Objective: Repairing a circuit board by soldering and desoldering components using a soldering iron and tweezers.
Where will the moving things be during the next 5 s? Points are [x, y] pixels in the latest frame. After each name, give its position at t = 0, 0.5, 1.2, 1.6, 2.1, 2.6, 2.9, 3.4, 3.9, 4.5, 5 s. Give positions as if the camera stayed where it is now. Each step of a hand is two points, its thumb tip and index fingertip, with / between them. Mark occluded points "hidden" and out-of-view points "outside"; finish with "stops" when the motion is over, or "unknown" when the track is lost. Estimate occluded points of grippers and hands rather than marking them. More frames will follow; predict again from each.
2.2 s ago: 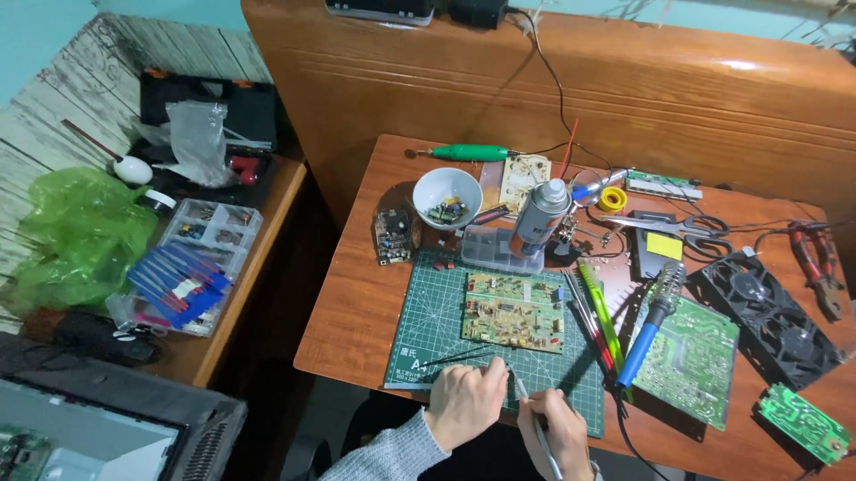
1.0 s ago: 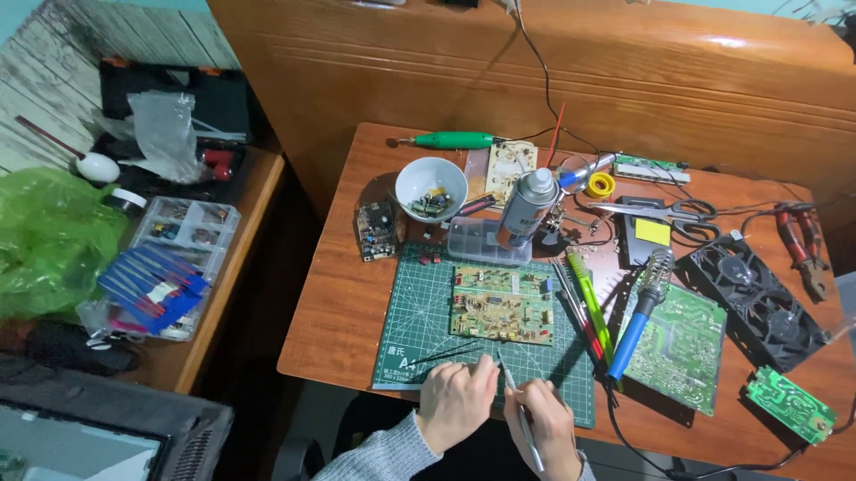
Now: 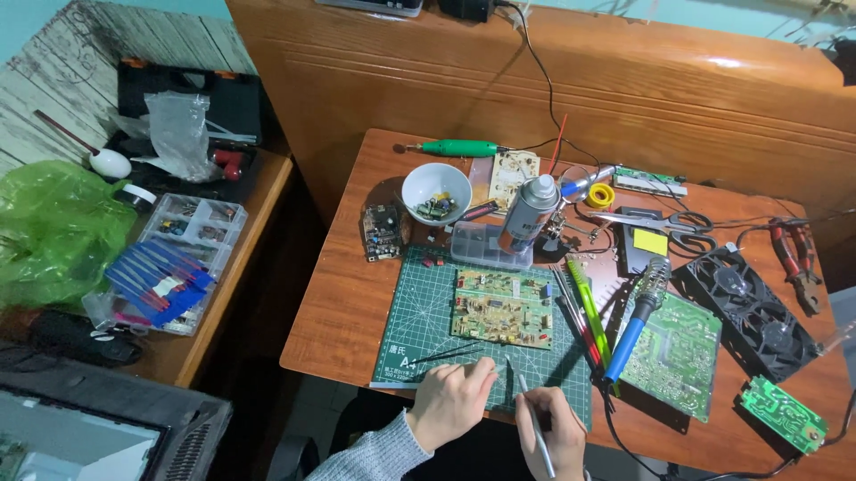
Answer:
silver craft knife: [534, 420] [538, 424] [553, 418] [547, 373] [542, 367] [557, 408] [550, 405] [556, 385] [554, 378] [547, 409] [548, 410]
translucent glue stick: [403, 385] [383, 378] [356, 373] [386, 361] stops
black tweezers: [443, 354] [443, 354] [399, 328] [409, 324] stops
left hand: [494, 373]/[488, 376] [478, 359]/[472, 357] [433, 332]/[436, 320] [478, 340]/[468, 330] [475, 344]/[470, 330] [472, 340]/[470, 333] [473, 340]/[470, 331] [474, 341]/[470, 331] [474, 339]/[467, 336] stops
right hand: [520, 397]/[525, 404] [524, 397]/[525, 401] [537, 390]/[538, 391] [534, 352]/[539, 352] [531, 352]/[537, 344] [541, 386]/[547, 387] [538, 388]/[539, 391] [543, 362]/[550, 362] [543, 358]/[550, 361] [529, 391]/[532, 393] [532, 391]/[533, 392]

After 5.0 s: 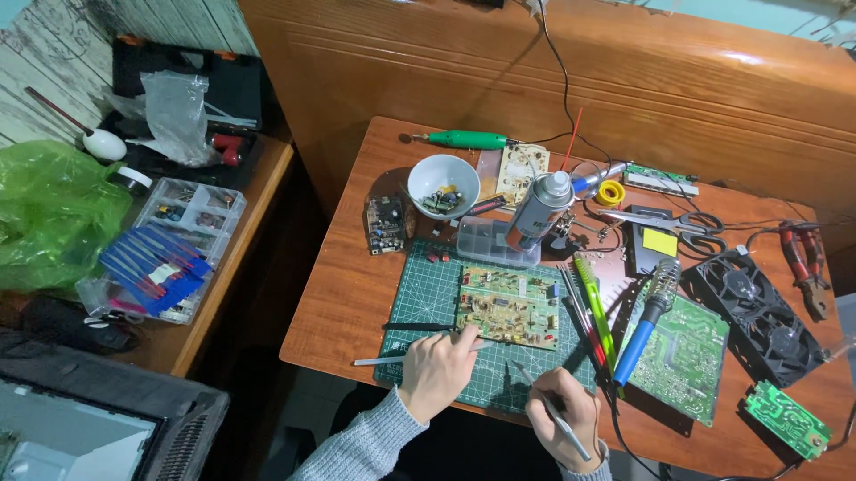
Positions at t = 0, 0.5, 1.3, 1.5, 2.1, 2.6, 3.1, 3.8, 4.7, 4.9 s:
silver craft knife: [554, 414] [553, 414] [560, 380] [561, 383] [561, 401] [563, 412] [547, 415] [533, 423] stops
translucent glue stick: [389, 359] [389, 360] [404, 354] [403, 353] [370, 360] [395, 371] [403, 369] [407, 371] [413, 366] [412, 363]
left hand: [479, 339]/[472, 339] [480, 340]/[471, 339] [491, 342]/[494, 335] [488, 341]/[493, 336] [453, 334]/[455, 327] [490, 361]/[478, 365] [496, 361]/[486, 366] [496, 363]/[491, 371] [493, 365]/[485, 384] [492, 366]/[485, 384]
right hand: [538, 394]/[539, 395] [536, 393]/[537, 396] [549, 358]/[553, 351] [549, 361]/[552, 358] [545, 375]/[548, 373] [543, 385]/[549, 392] [529, 390]/[536, 404] [519, 397]/[530, 414] stops

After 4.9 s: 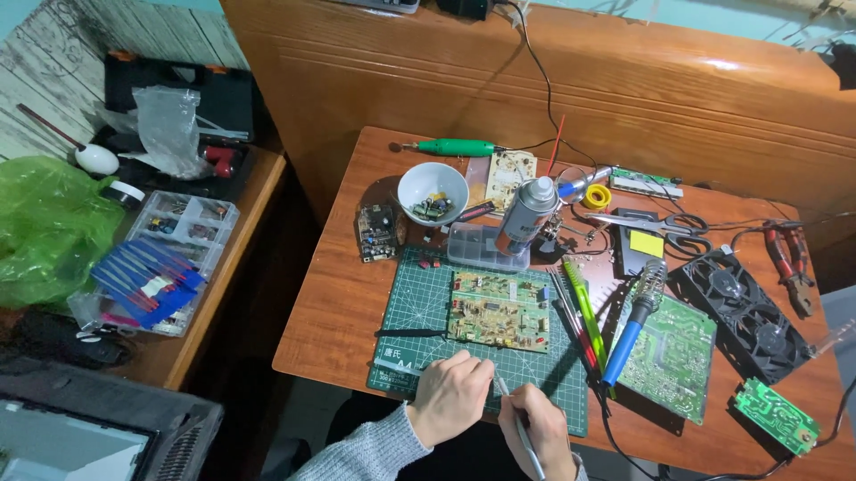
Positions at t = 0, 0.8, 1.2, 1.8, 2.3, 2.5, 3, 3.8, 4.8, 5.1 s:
silver craft knife: [519, 426] [520, 419] [513, 416] [516, 420] [524, 425] [520, 422] [520, 418] [527, 415] [549, 409] [543, 406]
translucent glue stick: [404, 369] [405, 368] [400, 368] [401, 367] [401, 368] [401, 368] [397, 375] [361, 339] [381, 319] [381, 319]
tan and green circuit board: [499, 311] [499, 311] [499, 311] [499, 311] [499, 311] [499, 311] [499, 311] [499, 311] [504, 334] [503, 343]
left hand: [484, 370]/[477, 389] [482, 373]/[476, 390] [484, 372]/[477, 386] [483, 373]/[475, 388] [487, 374]/[479, 388] [486, 375]/[480, 389] [481, 378]/[472, 390] [436, 304]/[440, 298] [494, 362]/[496, 370] [472, 361]/[488, 351]
right hand: [507, 399]/[517, 415] [505, 391]/[514, 406] [504, 390]/[508, 401] [504, 397]/[510, 407] [512, 398]/[518, 410] [507, 396]/[514, 407] [507, 396]/[515, 406] [511, 394]/[519, 406] [536, 386]/[543, 385] [528, 381]/[536, 378]

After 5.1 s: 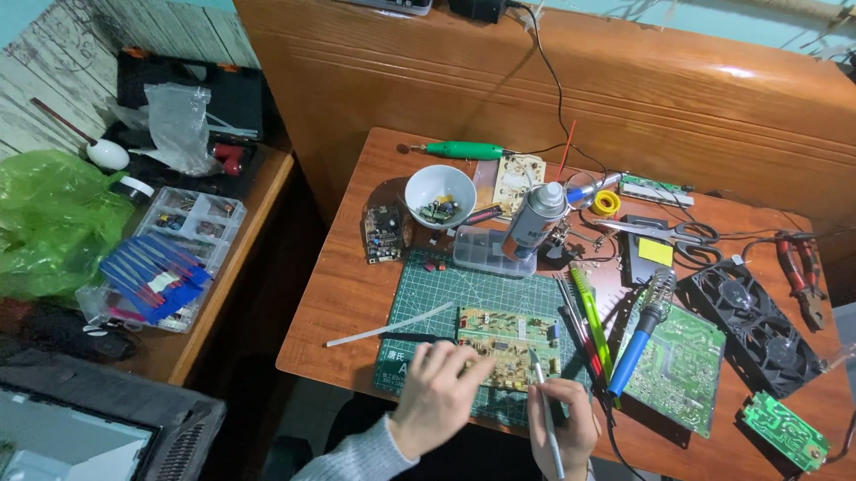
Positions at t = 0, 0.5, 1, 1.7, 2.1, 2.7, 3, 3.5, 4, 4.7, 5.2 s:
silver craft knife: [547, 414] [543, 409] [528, 379] [553, 360] [551, 360] [535, 348] [531, 350] [530, 352] [527, 359] [525, 360] [541, 361]
black tweezers: [416, 337] [416, 337] [456, 311] [514, 293] [509, 285] [482, 300] [471, 294] [474, 297] [475, 304] [477, 307] [471, 296]
left hand: [477, 367]/[493, 357] [431, 337]/[430, 330] [455, 324]/[463, 308] [506, 302]/[505, 316] [497, 297]/[500, 310] [479, 316]/[486, 321] [473, 306]/[482, 308] [475, 312]/[488, 307] [476, 316]/[481, 323] [477, 317]/[481, 326] [469, 310]/[474, 313]
right hand: [533, 389]/[541, 386] [530, 386]/[536, 383] [513, 368]/[523, 366] [537, 355]/[544, 351] [536, 357]/[541, 351] [520, 356]/[525, 353] [518, 358]/[522, 354] [514, 360]/[520, 354] [513, 360]/[513, 358] [509, 360]/[512, 357] [526, 361]/[537, 360]

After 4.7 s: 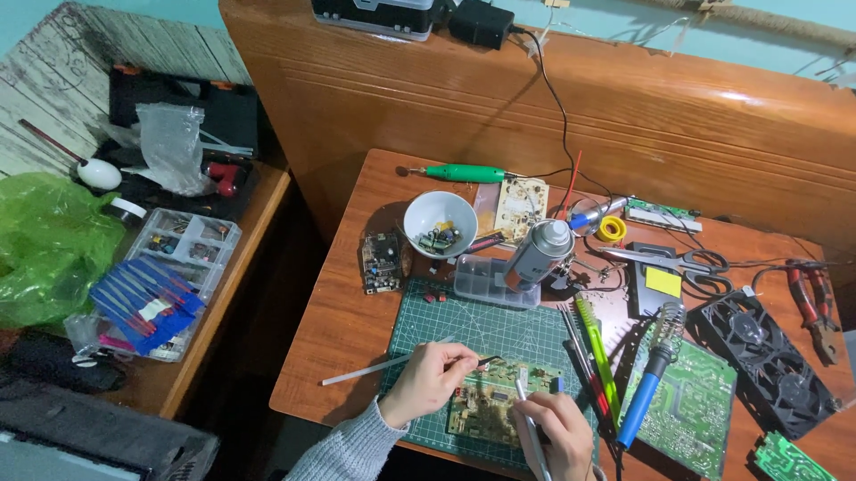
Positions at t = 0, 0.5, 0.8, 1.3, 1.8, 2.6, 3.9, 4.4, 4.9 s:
silver craft knife: [531, 430] [548, 430] [564, 443] [581, 434] [566, 364] stops
blue-handled soldering iron: [647, 383] [647, 383] [647, 383] [647, 383] [647, 383] [648, 403] [595, 408] [589, 422] [588, 419]
left hand: [478, 360]/[482, 368] [469, 353]/[475, 355] [467, 353]/[473, 357] [468, 355]/[473, 357] [469, 357]/[474, 356] [471, 365]/[476, 360] [469, 369]/[467, 368] [462, 370]/[469, 369] [460, 371]/[469, 368]
right hand: [512, 410]/[516, 408] [530, 410]/[541, 411] [543, 421]/[552, 403] [564, 433]/[572, 418] [545, 427]/[574, 393] [625, 425]/[648, 397] [579, 386]/[576, 380] [565, 388]/[567, 411] [557, 383]/[562, 407]

